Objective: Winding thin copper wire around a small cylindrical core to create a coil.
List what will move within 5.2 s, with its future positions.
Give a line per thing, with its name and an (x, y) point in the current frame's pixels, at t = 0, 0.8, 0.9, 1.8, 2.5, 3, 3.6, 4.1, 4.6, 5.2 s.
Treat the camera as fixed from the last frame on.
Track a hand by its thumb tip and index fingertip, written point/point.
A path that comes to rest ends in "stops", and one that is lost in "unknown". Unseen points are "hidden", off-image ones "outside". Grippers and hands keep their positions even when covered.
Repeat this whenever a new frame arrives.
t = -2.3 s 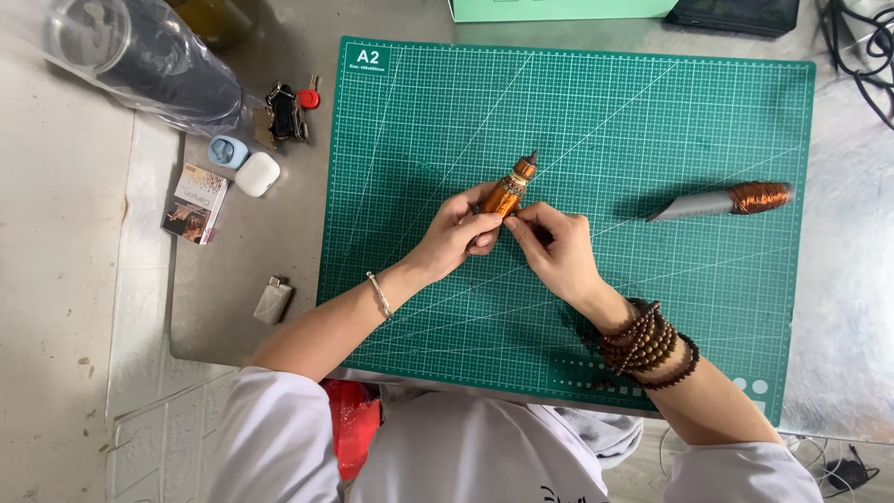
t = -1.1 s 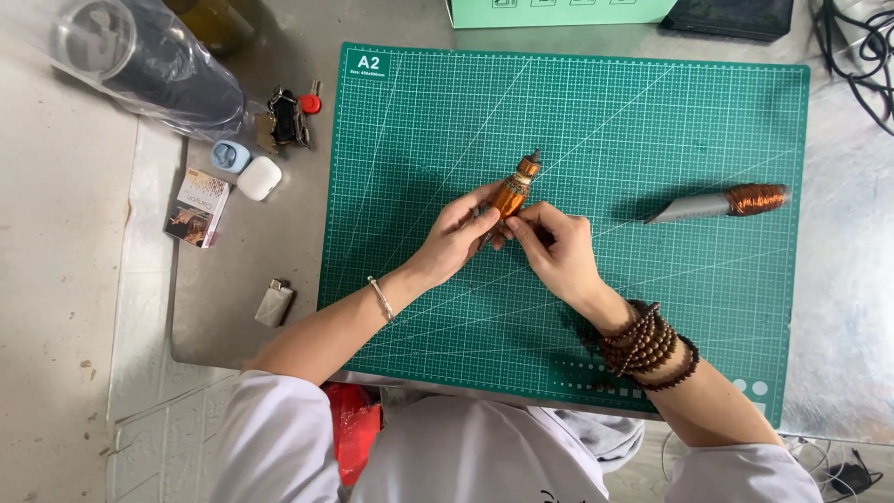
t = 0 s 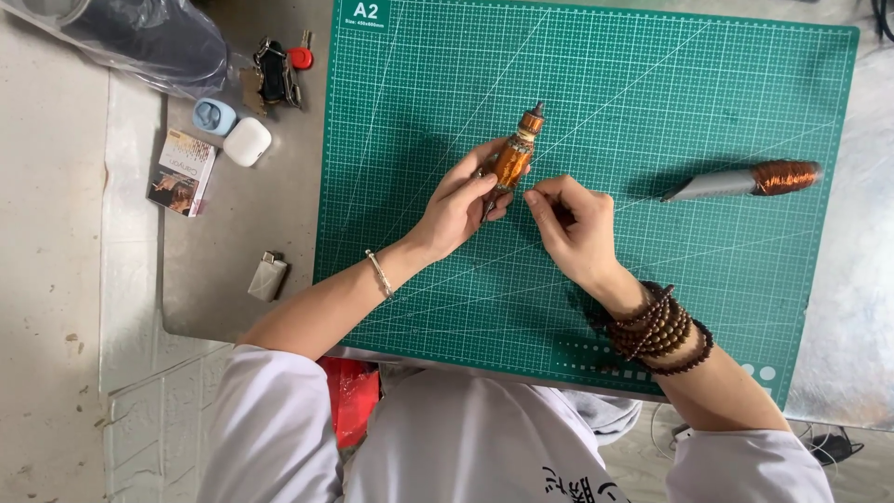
small copper-wound motor armature: (513, 162) (502, 161) (500, 157) (480, 143) (496, 150) (503, 162) (506, 156) (508, 162) (503, 163) (498, 159)
left hand: (495, 176)/(515, 138) (499, 194)/(505, 136) (495, 184)/(502, 133) (489, 174)/(476, 113) (481, 162)/(500, 121) (494, 173)/(514, 141) (498, 168)/(521, 140) (509, 183)/(529, 153) (490, 159)/(521, 142) (482, 153)/(514, 140)
right hand: (532, 192)/(529, 203) (549, 189)/(543, 200) (551, 188)/(545, 199) (569, 172)/(567, 183) (547, 174)/(549, 182) (541, 179)/(542, 185) (540, 180)/(541, 186) (537, 181)/(538, 188) (533, 182)/(536, 187) (530, 192)/(531, 196)

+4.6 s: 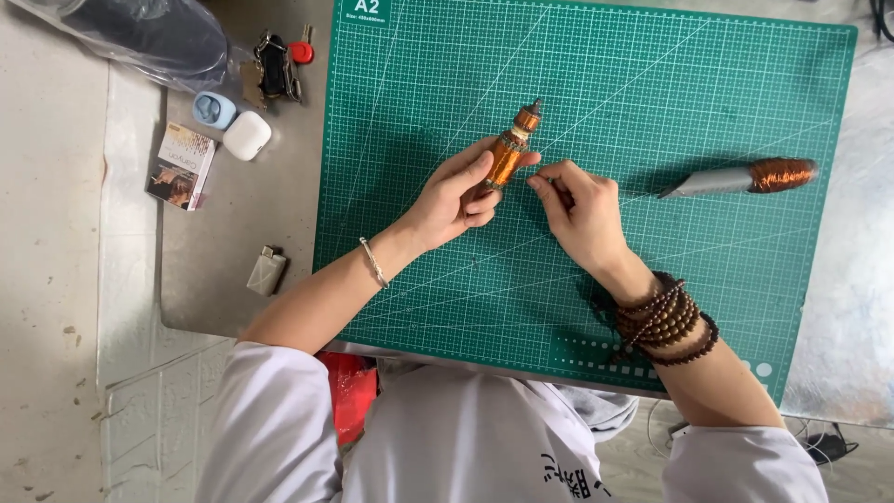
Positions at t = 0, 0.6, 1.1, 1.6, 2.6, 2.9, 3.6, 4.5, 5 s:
left hand: (491, 154)/(521, 137) (483, 148)/(515, 135) (500, 168)/(523, 151) (498, 162)/(523, 140) (502, 164)/(523, 134) (502, 160)/(524, 136) (509, 168)/(521, 141) (492, 152)/(519, 136) (495, 163)/(518, 138)
right hand: (533, 177)/(536, 183) (530, 187)/(531, 192) (526, 189)/(525, 192) (527, 186)/(525, 192) stops

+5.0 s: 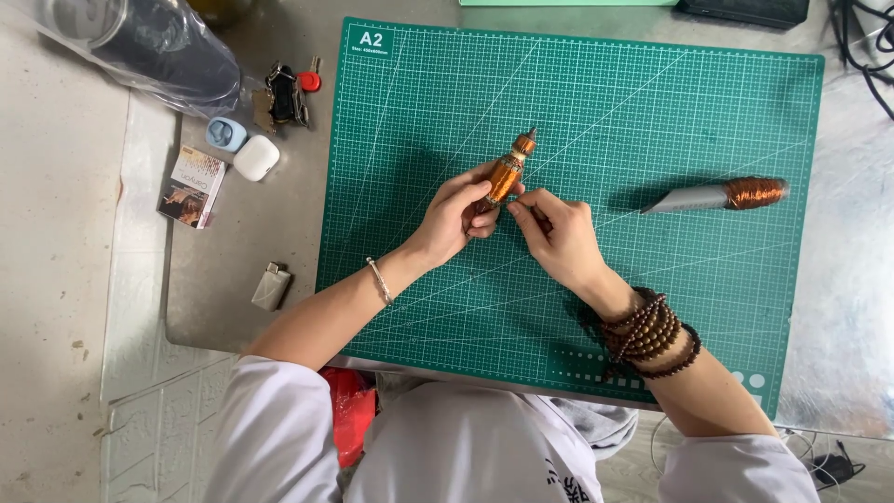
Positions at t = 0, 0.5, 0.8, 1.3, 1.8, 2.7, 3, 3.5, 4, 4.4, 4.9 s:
left hand: (490, 182)/(512, 159) (492, 189)/(511, 158) (497, 191)/(512, 157) (496, 182)/(513, 156) (491, 179)/(510, 153) (492, 178)/(515, 167) (489, 175)/(513, 166) (486, 181)/(511, 166) (498, 187)/(515, 174) (498, 188)/(519, 177) (497, 201)/(518, 168)

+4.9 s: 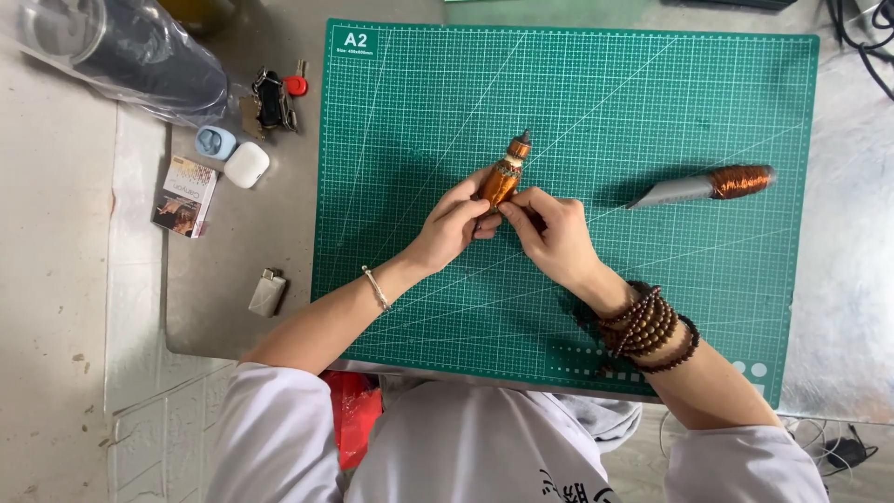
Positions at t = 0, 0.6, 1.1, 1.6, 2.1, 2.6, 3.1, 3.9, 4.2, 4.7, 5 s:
small copper-wound motor armature: (501, 183) (500, 185) (500, 184) (501, 179) (501, 179) (496, 175) (492, 173) (497, 177) (491, 173) (472, 162) (472, 162)
gray tube spool of copper wire: (705, 186) (705, 186) (705, 186) (705, 186) (698, 188) (696, 188) (687, 190) stops
left hand: (488, 200)/(509, 165) (486, 201)/(509, 169) (499, 207)/(509, 169) (496, 196)/(510, 165) (492, 194)/(508, 167) (486, 184)/(503, 160) (479, 177)/(498, 155) (484, 183)/(503, 163) (478, 182)/(493, 158) (462, 173)/(474, 146) (466, 175)/(476, 145)
right hand: (505, 205)/(507, 215) (504, 208)/(507, 216) (506, 207)/(507, 216) (513, 212)/(514, 209) (529, 210)/(526, 211) (528, 211)/(529, 206) (530, 210)/(529, 208) (557, 197)/(554, 197) (550, 204)/(550, 206) (568, 192)/(570, 193) (561, 191)/(565, 176)

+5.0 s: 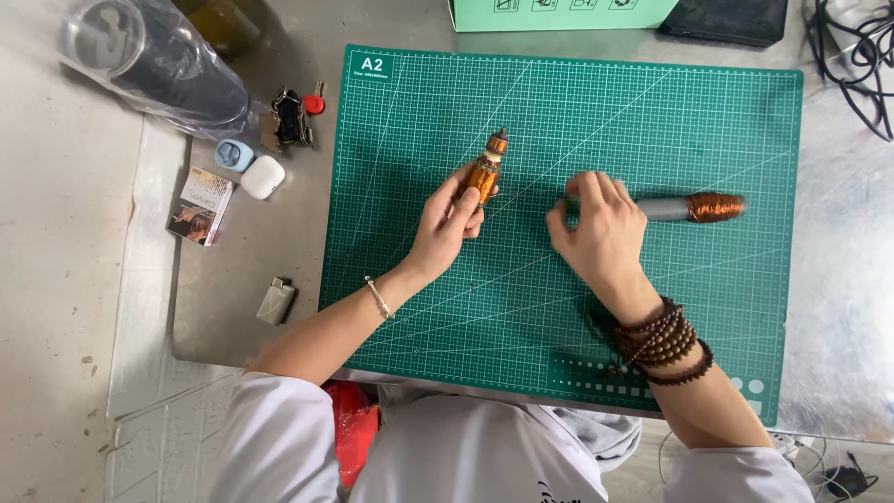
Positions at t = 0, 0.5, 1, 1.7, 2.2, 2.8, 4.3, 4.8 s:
small copper-wound motor armature: (482, 179) (496, 192) (501, 192) (502, 194) (503, 197) (488, 190) (481, 178) (480, 182)
left hand: (476, 191)/(485, 163) (493, 207)/(497, 175) (487, 205)/(501, 170) (488, 204)/(502, 171) (487, 202)/(504, 171) (495, 207)/(496, 171) (472, 190)/(478, 149) (472, 191)/(491, 159)
right hand: (565, 208)/(570, 194) (512, 224)/(509, 222) (520, 217)/(515, 218) (520, 219)/(516, 220) (520, 222)/(517, 221) (535, 210)/(534, 211) (569, 184)/(566, 190) (550, 201)/(546, 205)

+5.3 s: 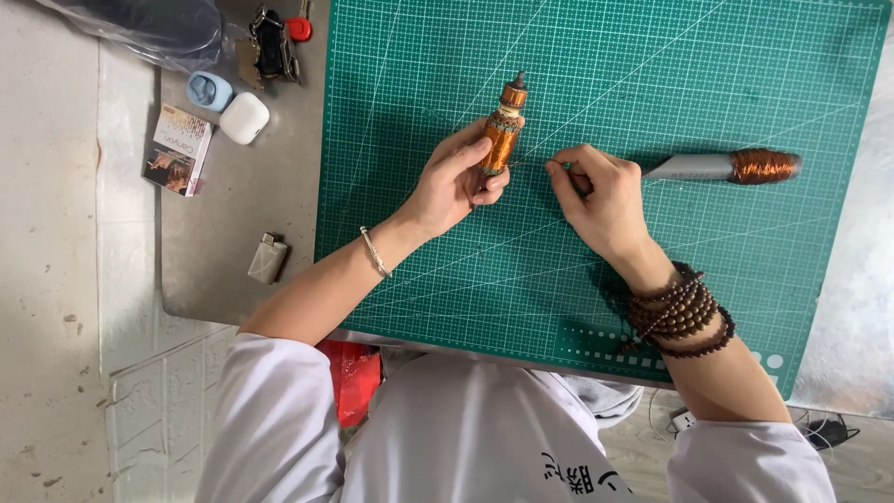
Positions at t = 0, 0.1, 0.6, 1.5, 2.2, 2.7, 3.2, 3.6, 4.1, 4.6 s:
small copper-wound motor armature: (500, 141) (503, 143) (506, 146) (514, 154) (523, 147) (516, 137) (495, 121) (490, 115) (497, 124) (498, 127)
left hand: (488, 144)/(515, 119) (490, 141)/(519, 123) (493, 134)/(525, 120) (498, 141)/(528, 139) (516, 162)/(535, 127) (509, 148)/(527, 115) (486, 127)/(505, 102) (479, 120)/(502, 101) (486, 127)/(512, 107) (491, 130)/(516, 109)
right hand: (556, 164)/(554, 166) (555, 163)/(553, 166) (546, 168)/(542, 171) (528, 177)/(526, 181) (530, 172)/(531, 179) (532, 180)/(527, 185) (557, 160)/(551, 167) (570, 167)/(569, 166) (573, 178)/(570, 178) (581, 174)/(583, 170)

